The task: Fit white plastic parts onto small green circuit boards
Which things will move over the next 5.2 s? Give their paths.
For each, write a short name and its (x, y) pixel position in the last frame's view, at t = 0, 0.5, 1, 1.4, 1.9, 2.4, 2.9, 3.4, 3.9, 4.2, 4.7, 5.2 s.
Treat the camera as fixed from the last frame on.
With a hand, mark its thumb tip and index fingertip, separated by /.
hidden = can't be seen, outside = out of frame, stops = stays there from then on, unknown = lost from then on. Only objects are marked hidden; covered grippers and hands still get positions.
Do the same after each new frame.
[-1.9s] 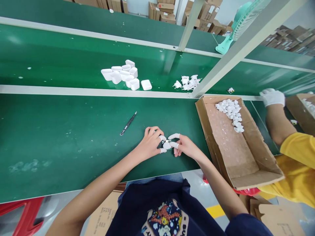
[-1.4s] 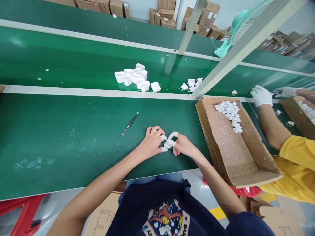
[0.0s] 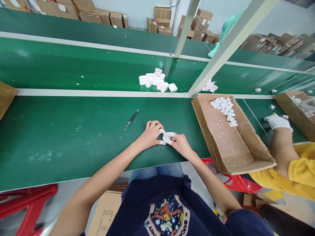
small green circuit board: (165, 138) (167, 138) (164, 141) (170, 140) (181, 139) hidden (222, 54) (183, 53) (223, 43) stops
small green circuit board: hidden hidden hidden (151, 125) (151, 125) (151, 125) (151, 125) (151, 125) (151, 125) (152, 124) (163, 127) (164, 129)
white plastic part: (166, 139) (169, 137) (166, 143) (172, 140) (185, 140) hidden (226, 54) (184, 51) (225, 40) stops
white plastic part: hidden hidden hidden hidden hidden hidden hidden hidden hidden hidden (228, 117) (211, 122)
left hand: (165, 143)/(164, 134) (168, 139)/(165, 133) (168, 143)/(163, 134) (170, 141)/(167, 129) (168, 138)/(167, 129) (161, 131)/(162, 120) (156, 127)/(158, 117) (151, 91)/(154, 85) (153, 111)/(154, 104) (143, 128)/(145, 125) (159, 131)/(158, 126) (159, 132)/(159, 126)
right hand: (165, 140)/(164, 136) (169, 140)/(168, 130) (164, 143)/(168, 130) (167, 138)/(169, 129) (166, 137)/(169, 127) (163, 129)/(163, 119) (159, 120)/(158, 116) (176, 132)/(172, 125) (232, 122)/(228, 122) (231, 121)/(227, 122) (232, 121)/(229, 122) (213, 122)/(209, 123)

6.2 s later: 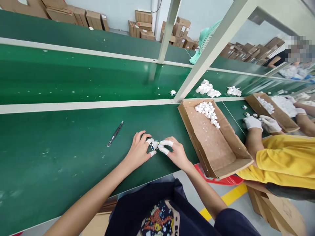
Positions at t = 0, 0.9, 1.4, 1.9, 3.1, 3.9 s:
right hand: (161, 147)/(160, 144) (153, 149)/(154, 145) (158, 148)/(158, 142) stops

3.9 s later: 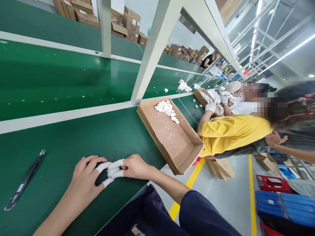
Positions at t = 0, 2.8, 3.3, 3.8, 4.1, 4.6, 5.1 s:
small green circuit board: (111, 173) (108, 181) (110, 176) (112, 170) (113, 175) (119, 176) (118, 176)
white plastic part: (112, 173) (108, 181) (110, 176) (111, 170) (113, 175) (120, 177) (119, 176)
left hand: (105, 176)/(107, 168) (106, 190)/(103, 178) unknown

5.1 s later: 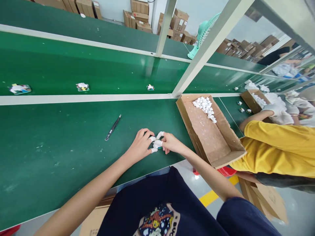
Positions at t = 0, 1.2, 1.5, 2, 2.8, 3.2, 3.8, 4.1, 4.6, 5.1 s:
small green circuit board: (157, 144) (157, 144) (157, 144) (158, 145) (157, 146) (157, 147) (79, 82) (151, 85) stops
small green circuit board: (83, 87) (83, 87) (83, 87) (83, 87) (83, 87) (83, 87) (145, 89) (149, 86) (147, 140) (154, 140)
small green circuit board: (21, 89) (21, 89) (21, 89) (21, 89) (21, 89) (21, 89) (21, 89) (21, 89) (138, 133) (136, 140)
white plastic part: (157, 144) (157, 144) (157, 144) (157, 144) (157, 146) (156, 146) (78, 81) (151, 84) stops
left hand: (154, 146)/(155, 142) (155, 148)/(156, 142) (155, 148)/(156, 141) (156, 148)/(156, 141) (155, 148)/(155, 142) (154, 150)/(157, 142) (88, 95)/(86, 92) (115, 94)/(111, 87) (135, 138)/(136, 135) (115, 95)/(106, 88)
right hand: (158, 145)/(158, 141) (157, 146)/(159, 142) (157, 145)/(158, 142) (158, 137)/(158, 141) (158, 149)/(159, 145) (166, 127)/(164, 122) (144, 93)/(143, 90) (148, 90)/(146, 89) (152, 144)/(150, 144) (165, 130)/(160, 128)

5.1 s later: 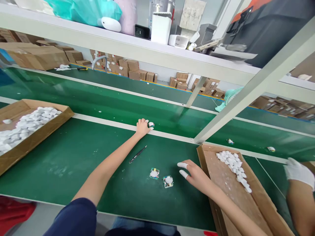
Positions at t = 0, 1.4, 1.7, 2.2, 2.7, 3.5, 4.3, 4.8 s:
small green circuit board: (168, 182) (168, 182) (168, 182) (168, 182) (171, 188) (170, 193) (173, 193) (173, 192)
white plastic part: hidden hidden hidden (245, 177) (240, 180) (171, 195) (171, 197) (171, 198)
left hand: (152, 127)/(148, 121) (166, 127)/(166, 119) (164, 155)/(166, 145) (167, 186)/(169, 173) (166, 192)/(166, 185) (167, 203)/(170, 186) (168, 197)/(167, 190) (168, 196)/(169, 188)
right hand: (183, 171)/(178, 166) (234, 166)/(232, 165) (246, 174)/(245, 175) (247, 178)/(250, 179) (236, 179)/(237, 184) (173, 197)/(172, 190) (170, 203)/(172, 193) (172, 198)/(173, 193)

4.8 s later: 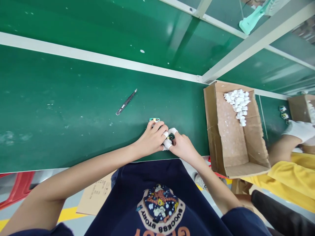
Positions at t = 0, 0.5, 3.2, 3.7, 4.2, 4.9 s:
small green circuit board: (170, 138) (168, 140) (171, 131) (170, 131) (170, 132) (167, 133)
white plastic part: (167, 142) (168, 143) (168, 133) (167, 131) (167, 133) (166, 134)
right hand: (169, 143)/(169, 138) (167, 140)/(167, 137) (173, 136)/(178, 140) (174, 136)/(175, 141) (173, 139)/(175, 142) (169, 136)/(171, 135)

